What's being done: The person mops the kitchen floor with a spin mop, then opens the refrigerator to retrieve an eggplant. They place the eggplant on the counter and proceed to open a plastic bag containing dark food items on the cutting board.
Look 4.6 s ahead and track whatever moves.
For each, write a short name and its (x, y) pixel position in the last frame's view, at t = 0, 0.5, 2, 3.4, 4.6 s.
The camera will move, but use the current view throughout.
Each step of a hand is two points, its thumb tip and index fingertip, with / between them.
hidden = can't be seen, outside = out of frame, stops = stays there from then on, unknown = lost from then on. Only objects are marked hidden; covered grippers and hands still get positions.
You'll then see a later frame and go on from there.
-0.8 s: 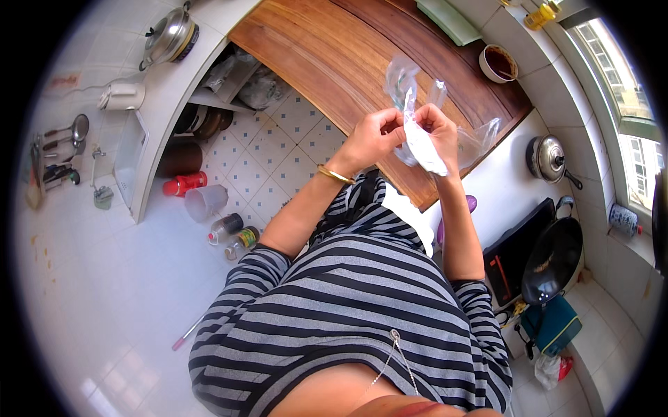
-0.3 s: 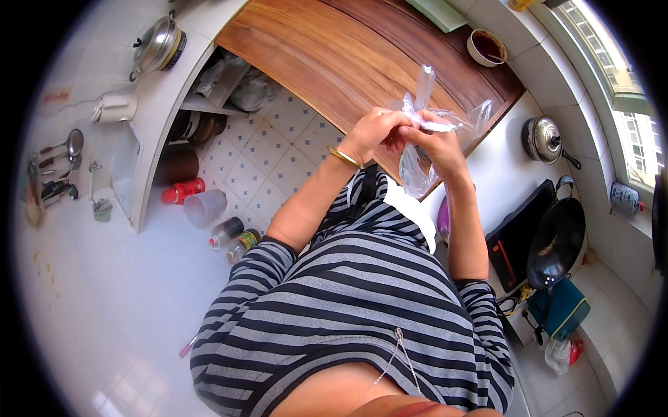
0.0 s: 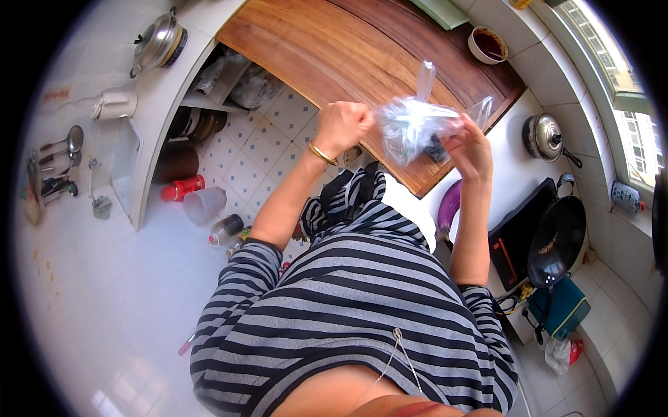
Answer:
clear plastic bag with green print: (410, 129) (396, 157) (407, 153) (426, 171) (426, 171)
handful of dark dried food: hidden hidden hidden (436, 125) (415, 167)
left hand: (368, 119)/(363, 122) (378, 125)/(381, 124) (410, 121)/(410, 122) (420, 150)/(420, 155) (420, 145)/(427, 149)
right hand: (467, 114)/(464, 118) (419, 160)/(424, 158) (441, 131)/(442, 130) (440, 111)/(440, 110) (416, 151)/(412, 152)

